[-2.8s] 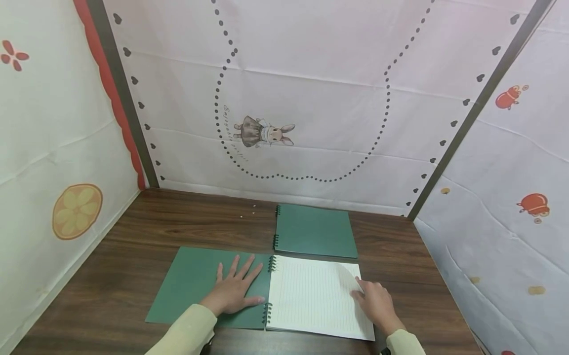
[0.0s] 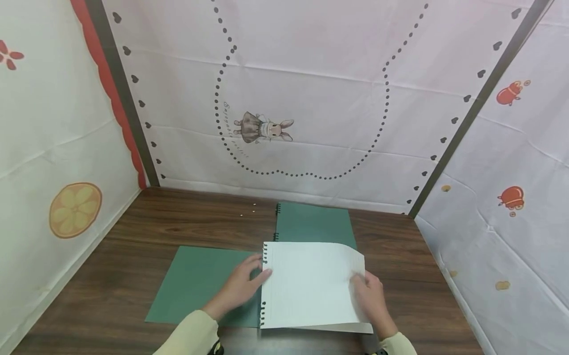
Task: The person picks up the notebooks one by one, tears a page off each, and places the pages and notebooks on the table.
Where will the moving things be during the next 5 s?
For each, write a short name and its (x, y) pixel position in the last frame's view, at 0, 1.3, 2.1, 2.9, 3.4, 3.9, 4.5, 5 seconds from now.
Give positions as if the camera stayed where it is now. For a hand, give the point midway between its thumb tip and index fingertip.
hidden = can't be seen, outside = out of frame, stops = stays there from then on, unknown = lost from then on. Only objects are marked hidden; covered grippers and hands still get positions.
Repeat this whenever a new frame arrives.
white lined sheet of paper: (313, 284) (288, 293) (275, 294) stops
left hand: (257, 272) (233, 277) (223, 280) (219, 279) (220, 279) (220, 273) (223, 270) (237, 261)
right hand: (340, 277) (319, 282) (312, 283) (307, 285) (306, 285) (307, 285) (316, 279) (322, 275)

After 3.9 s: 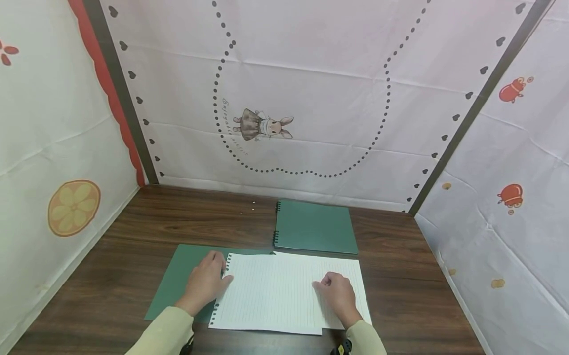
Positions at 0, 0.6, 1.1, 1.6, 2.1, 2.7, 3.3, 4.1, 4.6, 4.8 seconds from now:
left hand: (219, 271) (222, 269) (236, 260) (256, 249) (273, 243) (282, 240) (287, 242) (283, 243) (283, 238) (284, 237)
right hand: (306, 284) (316, 278) (322, 274) stops

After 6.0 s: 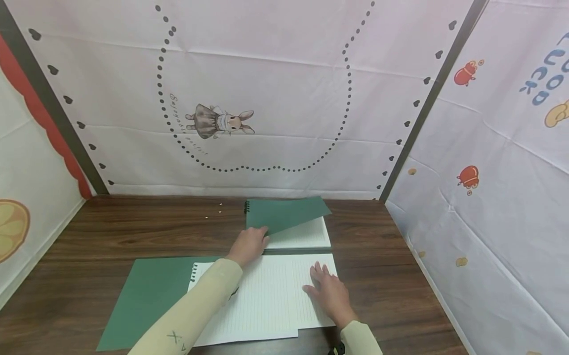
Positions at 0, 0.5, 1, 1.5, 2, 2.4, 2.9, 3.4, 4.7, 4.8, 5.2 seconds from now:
green spiral notebook: (286, 222) (284, 221) (281, 220) (278, 219) (274, 219) (272, 219) (265, 220) (259, 221) (245, 222) stops
left hand: (258, 234) (255, 233) (251, 228) (247, 225) (243, 224) (240, 224) (233, 219) (230, 221) (213, 238) stops

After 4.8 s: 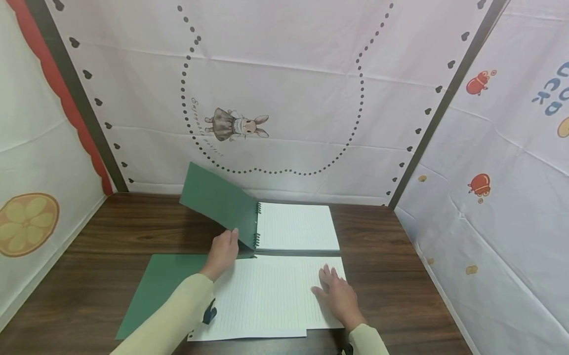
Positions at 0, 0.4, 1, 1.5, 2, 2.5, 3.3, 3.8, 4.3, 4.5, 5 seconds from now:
left hand: (225, 236) (223, 239) (219, 241) (217, 243) (216, 244) (213, 247) (212, 241) (204, 246) (207, 242) (213, 237) (220, 233)

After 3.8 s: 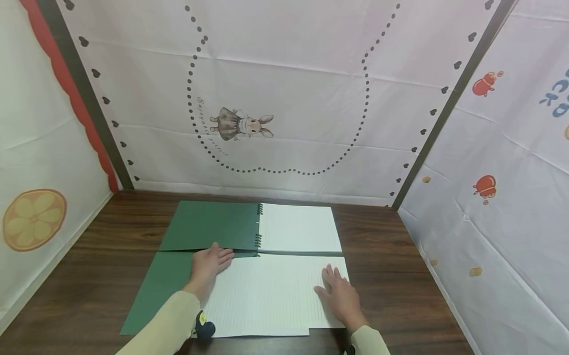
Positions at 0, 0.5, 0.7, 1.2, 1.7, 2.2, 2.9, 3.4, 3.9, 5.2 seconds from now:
left hand: (208, 244) (211, 241) (217, 235) (224, 231) (227, 229) (229, 231) unknown

